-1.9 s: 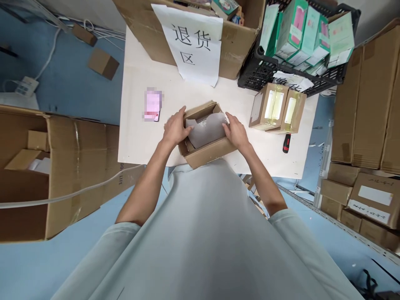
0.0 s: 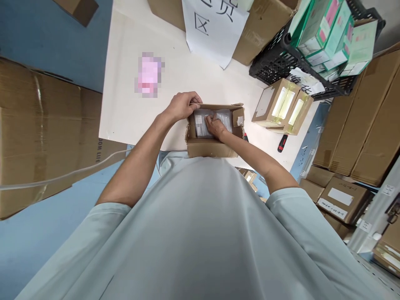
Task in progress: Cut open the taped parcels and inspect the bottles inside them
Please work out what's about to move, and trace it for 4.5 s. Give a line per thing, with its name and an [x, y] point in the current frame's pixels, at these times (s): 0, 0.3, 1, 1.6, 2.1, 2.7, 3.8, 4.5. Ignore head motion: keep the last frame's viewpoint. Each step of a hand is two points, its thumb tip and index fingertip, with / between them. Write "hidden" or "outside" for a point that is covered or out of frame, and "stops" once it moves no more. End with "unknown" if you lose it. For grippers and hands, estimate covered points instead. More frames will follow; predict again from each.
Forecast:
open brown cardboard box: [216, 131] [215, 131] [214, 118] [211, 119] [231, 133] [231, 133] [219, 125] [180, 89]
black 365 book: hidden [214, 123] [211, 113] [209, 112] [209, 102] [256, 141] [249, 151] [249, 151]
translucent white wrapping sheet: [213, 122] [213, 122] [211, 111] [210, 108] [211, 102] [256, 143] [248, 152] [248, 152]
left hand: [198, 107]/[202, 105] [198, 107]/[202, 105] [207, 130]/[212, 126] [205, 126]/[205, 122] [215, 109]/[220, 87] [263, 148]/[258, 133] [189, 131]/[182, 120] [149, 83]/[145, 70]

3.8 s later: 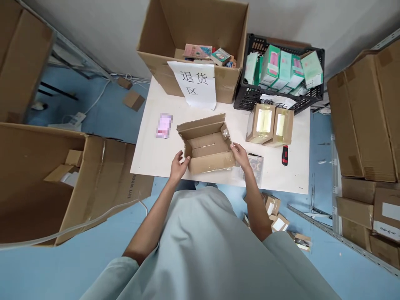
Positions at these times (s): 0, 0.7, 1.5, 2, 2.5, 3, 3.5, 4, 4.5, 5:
open brown cardboard box: [207, 146] [180, 129] stops
black 365 book: [254, 167] [254, 167] [254, 167] [251, 167] [251, 167] [252, 167] [256, 162] [248, 151] [241, 150] [241, 134]
translucent white wrapping sheet: [253, 168] [253, 168] [252, 167] [264, 167] [292, 172] [245, 166] stops
left hand: [189, 156]/[184, 150] [161, 129]/[159, 123] [232, 173]/[233, 169] [236, 175]/[236, 172] [243, 170]/[240, 167] [246, 169]/[244, 170] [255, 159]/[255, 162] [237, 148]/[226, 141] [233, 155]/[231, 153] [233, 156]/[238, 149]
right hand: [231, 145]/[231, 144] [199, 133]/[203, 134] [247, 172]/[253, 169] [258, 168]/[257, 171] [285, 174]/[282, 175] [259, 171]/[257, 171] [261, 162]/[256, 158] [258, 158]/[253, 160] [252, 159]/[247, 157] [227, 140]/[232, 143]

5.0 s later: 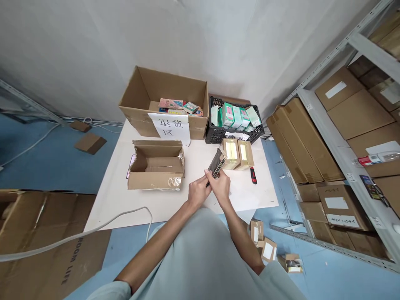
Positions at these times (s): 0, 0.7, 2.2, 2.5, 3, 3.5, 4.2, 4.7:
black 365 book: [216, 163] [211, 166] [208, 165] [208, 162] [206, 169] [178, 111] stops
translucent white wrapping sheet: [224, 188] [224, 188] [224, 188] [224, 188] [224, 188] [224, 188] [231, 193] [231, 172]
left hand: [212, 183]/[216, 176] [199, 167]/[202, 170] [201, 158]/[197, 158] [201, 164]/[197, 160] [199, 164]/[198, 166] [188, 132]/[189, 128] [222, 199]/[220, 189] [225, 174]/[224, 176]
right hand: [206, 170]/[210, 172] [220, 164]/[218, 164] [221, 165]/[217, 160] [223, 161]/[219, 158] [215, 165]/[212, 165] [225, 146]/[220, 145] [237, 201]/[236, 201] [229, 177]/[227, 174]

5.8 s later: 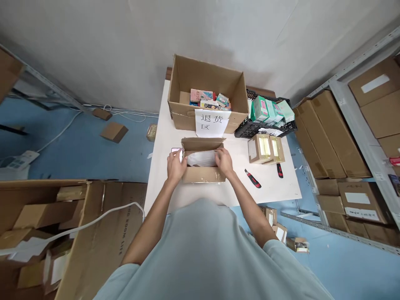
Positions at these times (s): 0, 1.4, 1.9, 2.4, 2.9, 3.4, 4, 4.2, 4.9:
open brown cardboard box: [203, 162] [298, 221] [314, 252] hidden hidden hidden hidden hidden hidden
translucent white wrapping sheet: [202, 158] [311, 221] [317, 253] hidden hidden hidden hidden hidden hidden
taped parcel with white labels: [260, 148] [260, 148] [260, 148] [260, 148] [260, 148] [260, 148] [260, 147] [263, 150] [254, 157]
left hand: [186, 157]/[182, 150] [291, 202]/[285, 196] [309, 228]/[304, 223] [289, 203]/[281, 199] [256, 177]/[249, 175] [244, 163]/[238, 160] [259, 146]/[256, 143] [264, 143]/[263, 136] [250, 155]/[247, 151]
right hand: [217, 154]/[213, 151] [324, 244]/[314, 256] [343, 284]/[327, 276] [302, 216]/[293, 213] [273, 174]/[268, 175] [264, 157]/[261, 162] [263, 158]/[257, 165] [263, 161]/[258, 167] [267, 167]/[261, 171]

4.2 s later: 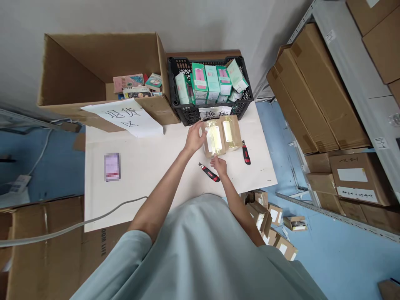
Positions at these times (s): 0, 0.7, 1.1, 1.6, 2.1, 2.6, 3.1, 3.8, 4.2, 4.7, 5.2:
taped parcel with white labels: [214, 138] [198, 152] [170, 179] [164, 185] [166, 183] [165, 186] [166, 185] [161, 187] [161, 185] [172, 184] [158, 188]
left hand: [204, 132]/[205, 123] [181, 153]/[182, 148] [157, 185]/[152, 182] [153, 202]/[144, 188] [148, 200]/[144, 185] [143, 196]/[145, 188] [148, 205]/[150, 196] [140, 193]/[143, 189] [140, 197]/[142, 190] [162, 211]/[164, 192] [145, 201]/[149, 192]
right hand: [214, 153]/[211, 161] [213, 162]/[211, 167] [187, 182]/[190, 186] [179, 196]/[185, 183] [182, 193]/[182, 187] [182, 183]/[184, 184] [182, 196]/[185, 189] [177, 183]/[183, 181] [179, 183]/[185, 180] [197, 177]/[200, 179] [179, 182]/[184, 183]

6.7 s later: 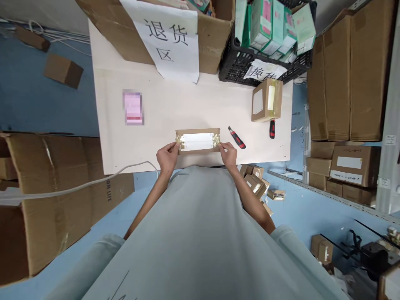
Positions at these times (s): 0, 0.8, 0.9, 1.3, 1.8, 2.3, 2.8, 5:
taped parcel with white labels: [198, 141] [207, 135] stops
taped parcel with white labels: [267, 100] [273, 99] [276, 98] [269, 99] [247, 96] stops
red and black utility knife: [237, 138] [237, 138] [237, 138] [237, 138] [237, 138] [235, 136] [240, 136] [208, 135]
left hand: [179, 143]/[178, 143] [255, 120]/[254, 112] [263, 121]/[261, 113] [264, 122]/[262, 117] [246, 118]/[240, 113] [183, 132]/[177, 126] [189, 138]/[190, 132] [191, 137]/[189, 131]
right hand: [219, 142]/[216, 143] [278, 118]/[275, 116] unknown

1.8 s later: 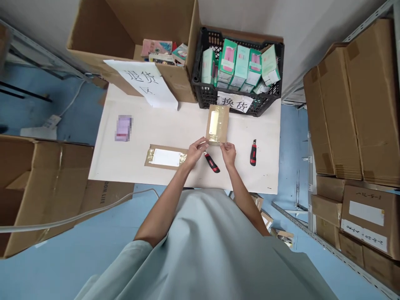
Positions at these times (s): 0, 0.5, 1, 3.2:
red and black utility knife: [212, 163] [210, 161] [198, 162] [162, 160]
left hand: [207, 145]/[206, 140] [145, 154]/[144, 148] [151, 160]/[155, 154] [155, 159]/[156, 153]
right hand: [220, 145]/[224, 145] [209, 166]/[211, 163] [196, 160]/[199, 161] [167, 163]/[163, 154]

